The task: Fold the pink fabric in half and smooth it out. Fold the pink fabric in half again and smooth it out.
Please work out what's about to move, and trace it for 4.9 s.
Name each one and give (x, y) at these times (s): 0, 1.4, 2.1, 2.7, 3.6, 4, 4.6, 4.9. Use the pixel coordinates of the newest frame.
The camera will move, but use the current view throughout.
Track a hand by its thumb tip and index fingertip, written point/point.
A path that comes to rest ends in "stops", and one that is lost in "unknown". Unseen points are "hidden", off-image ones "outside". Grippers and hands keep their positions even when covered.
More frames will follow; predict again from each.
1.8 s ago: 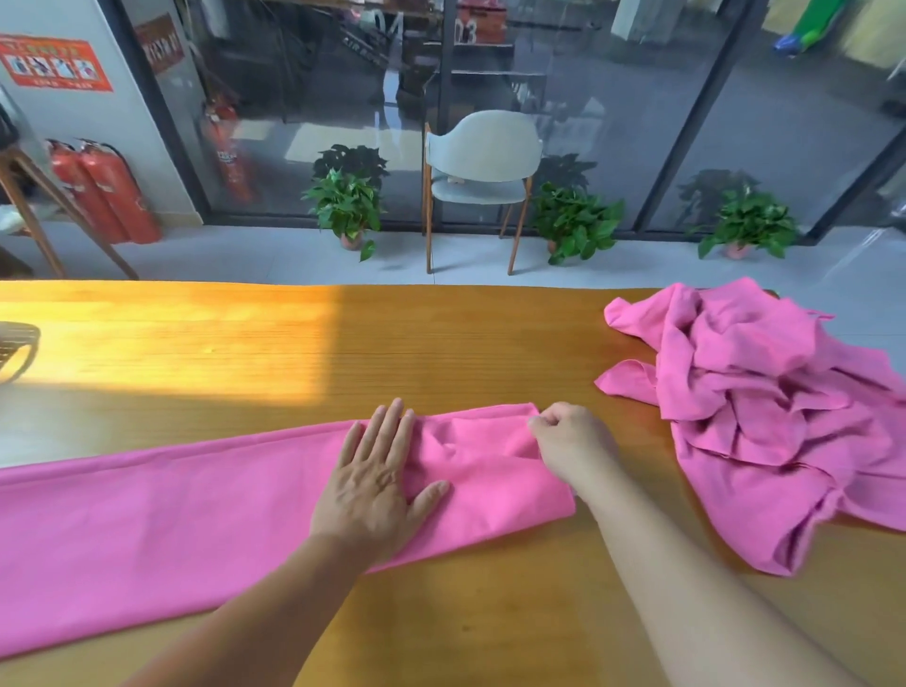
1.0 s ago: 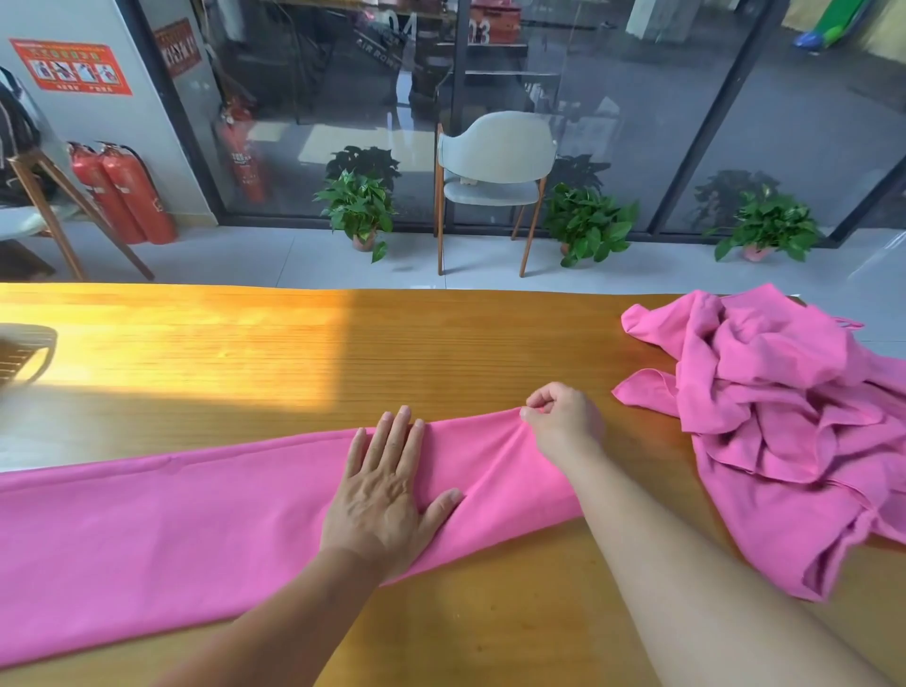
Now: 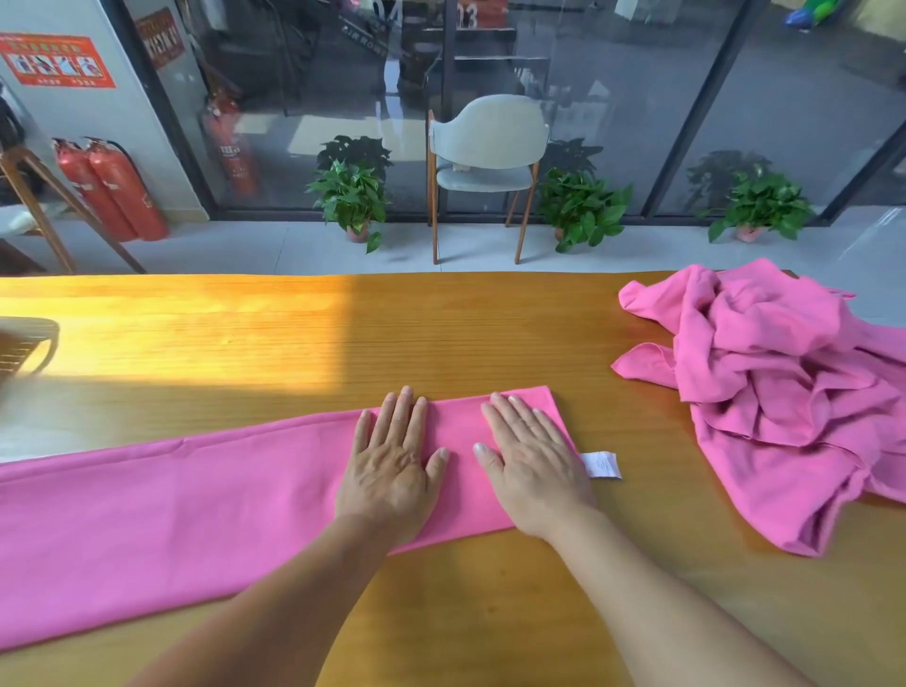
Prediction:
pink fabric: (106, 535) (193, 519) (329, 471) (336, 526) (283, 618) outside outside outside
left hand: (441, 443)/(416, 391) (9, 532)/outside (264, 374)/(239, 335) (351, 448)/(346, 381) outside/(307, 670) outside outside outside
right hand: (481, 441)/(491, 393) (269, 474)/(274, 414) (352, 544)/(365, 488) (359, 625)/(384, 548) outside outside outside outside

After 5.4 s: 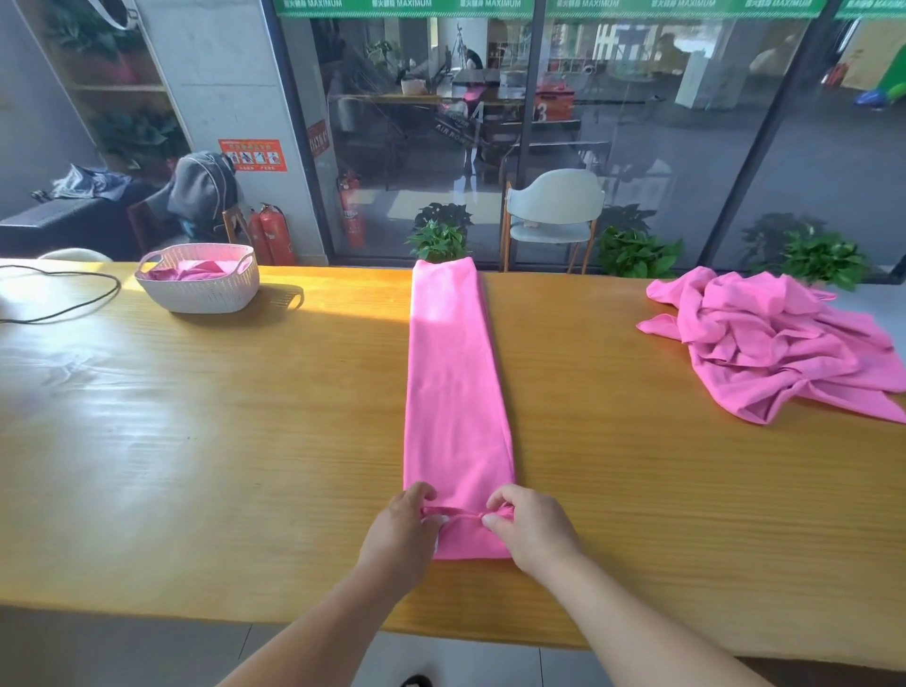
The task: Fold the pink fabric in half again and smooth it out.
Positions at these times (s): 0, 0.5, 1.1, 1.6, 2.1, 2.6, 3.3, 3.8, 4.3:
pink fabric: (454, 390) (453, 386) (453, 378) (450, 375) (449, 364) (449, 357) (448, 346) (444, 344) (439, 340)
left hand: (439, 509)/(437, 493) (456, 542)/(457, 523) (443, 492)/(453, 491) (444, 533)/(450, 506) (433, 458)/(442, 447) (443, 465)/(447, 460) (419, 424)/(436, 421) (440, 443)/(444, 428) (438, 412)/(437, 408)
right hand: (483, 516)/(486, 511) (481, 542)/(485, 552) (473, 492)/(472, 493) (472, 518)/(467, 492) (473, 465)/(473, 459) (473, 467)/(471, 455) (471, 417)/(467, 427) (457, 443)/(463, 437) (450, 400)/(449, 408)

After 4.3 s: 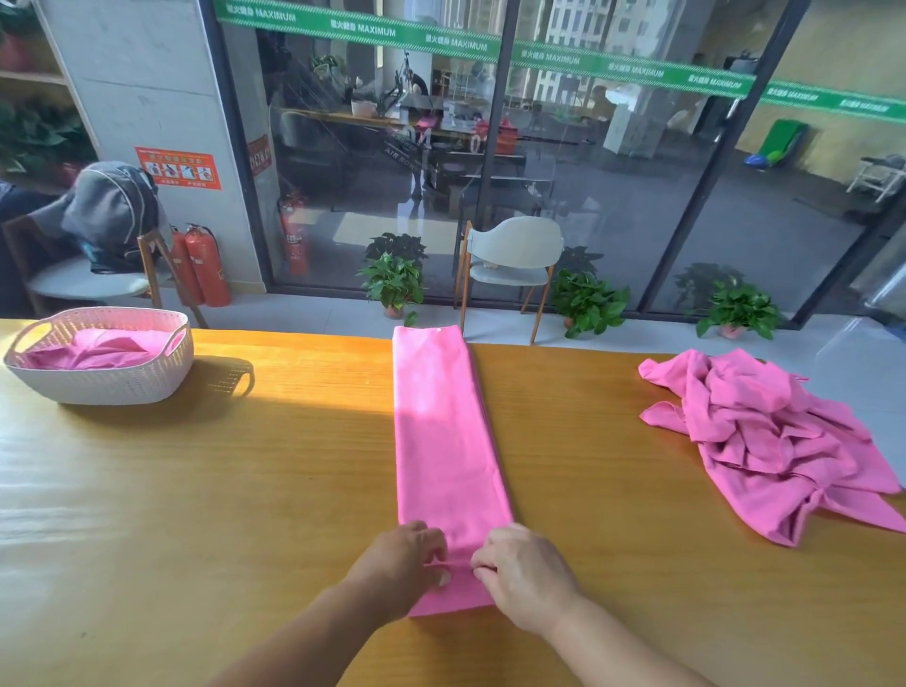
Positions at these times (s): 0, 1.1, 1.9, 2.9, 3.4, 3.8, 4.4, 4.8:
pink fabric: (447, 463) (447, 435) (448, 420) (446, 456) (444, 444) (442, 437) (438, 454) (431, 443)
left hand: (452, 567)/(448, 557) (446, 514)/(444, 504) (431, 493)/(438, 476) (434, 537)/(440, 513) (430, 488)/(429, 483) (418, 510)/(427, 484) (437, 518)/(442, 486) (421, 480)/(418, 479)
right hand: (471, 556)/(465, 560) (476, 532)/(471, 510) (472, 514)/(464, 479) (461, 543)/(457, 514) (449, 520)/(458, 502) (446, 498)/(452, 470) (452, 521)/(456, 510) (462, 513)/(449, 469)

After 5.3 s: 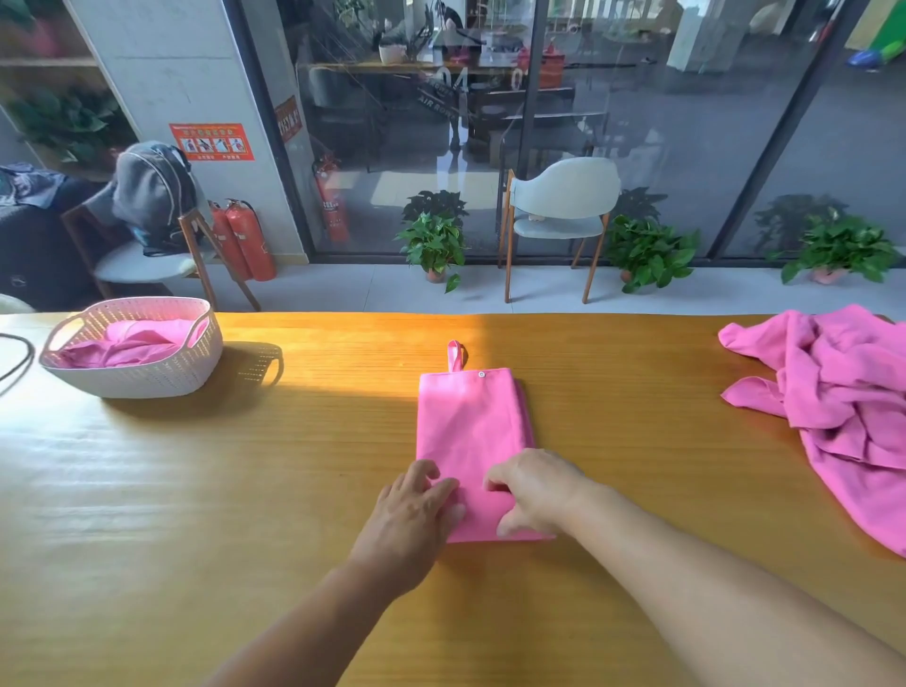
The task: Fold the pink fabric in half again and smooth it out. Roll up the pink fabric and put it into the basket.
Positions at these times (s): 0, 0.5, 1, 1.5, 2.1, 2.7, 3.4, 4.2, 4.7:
pink fabric: (474, 460) (476, 464) (477, 455) (473, 468) (470, 446) (464, 422) (450, 419) (385, 482) (332, 530)
left hand: (464, 507)/(459, 479) (463, 502)/(459, 491) (458, 505)/(463, 455) (460, 481)/(455, 459) (459, 431)/(450, 426) (453, 450)/(449, 396) (471, 396)/(454, 411) (393, 447)/(421, 456) (352, 492)/(373, 485)
right hand: (493, 529)/(484, 482) (488, 534)/(490, 496) (488, 497)/(494, 458) (493, 496)/(484, 459) (485, 468)/(475, 419) (479, 443)/(471, 390) (444, 457)/(478, 444) (421, 489)/(431, 452) (397, 468)/(387, 484)

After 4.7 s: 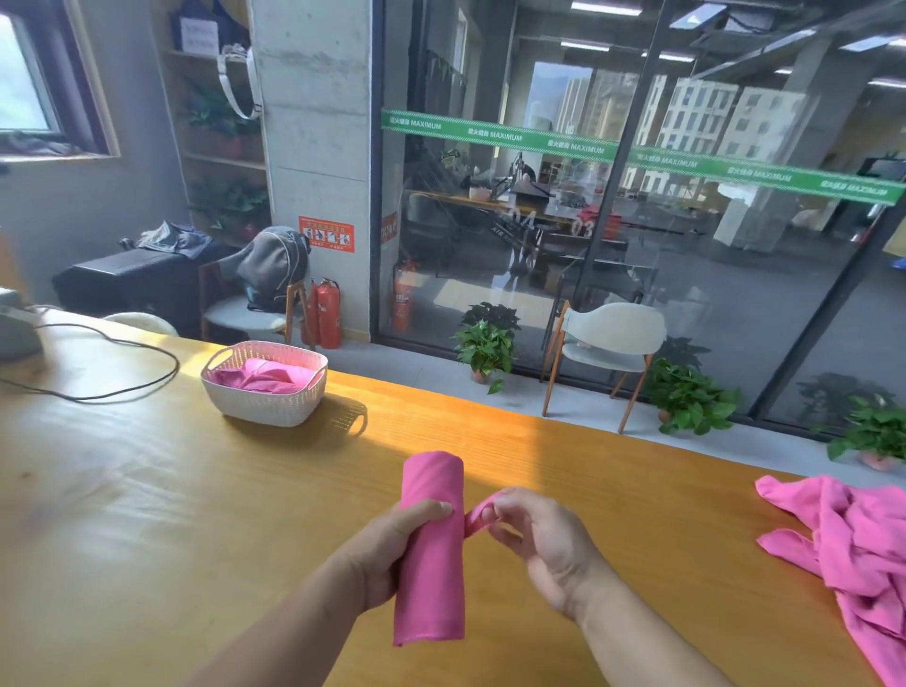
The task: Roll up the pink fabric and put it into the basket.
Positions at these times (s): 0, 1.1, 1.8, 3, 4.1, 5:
pink fabric: (432, 548) (242, 663) (73, 467) (97, 444) (203, 331) (248, 326)
left hand: (458, 518)/(455, 528) (327, 659)/(363, 640) (210, 505)/(232, 499) (208, 496)/(244, 505) (203, 365)/(207, 393) (238, 334)/(233, 337)
right hand: (491, 509)/(486, 518) (351, 541)/(362, 536) (224, 467)/(231, 460) (225, 447)/(238, 436) (254, 366)/(287, 368) (297, 337)/(314, 347)

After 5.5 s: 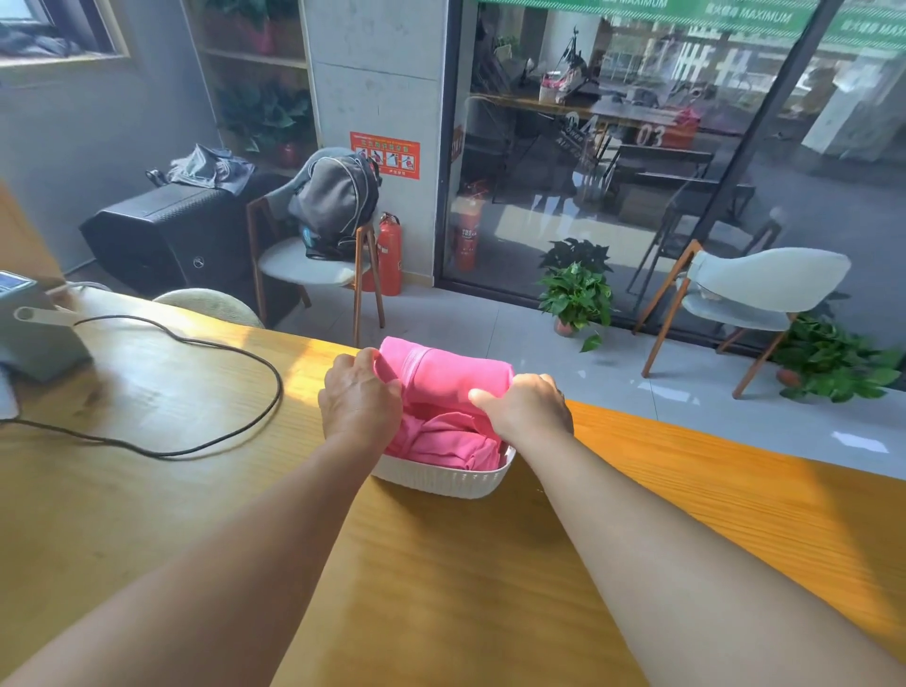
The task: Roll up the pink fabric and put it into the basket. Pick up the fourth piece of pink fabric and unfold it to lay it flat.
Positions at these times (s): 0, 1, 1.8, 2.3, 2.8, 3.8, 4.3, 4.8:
left hand: (391, 373)/(376, 354) outside unknown
right hand: (478, 381)/(512, 383) outside unknown

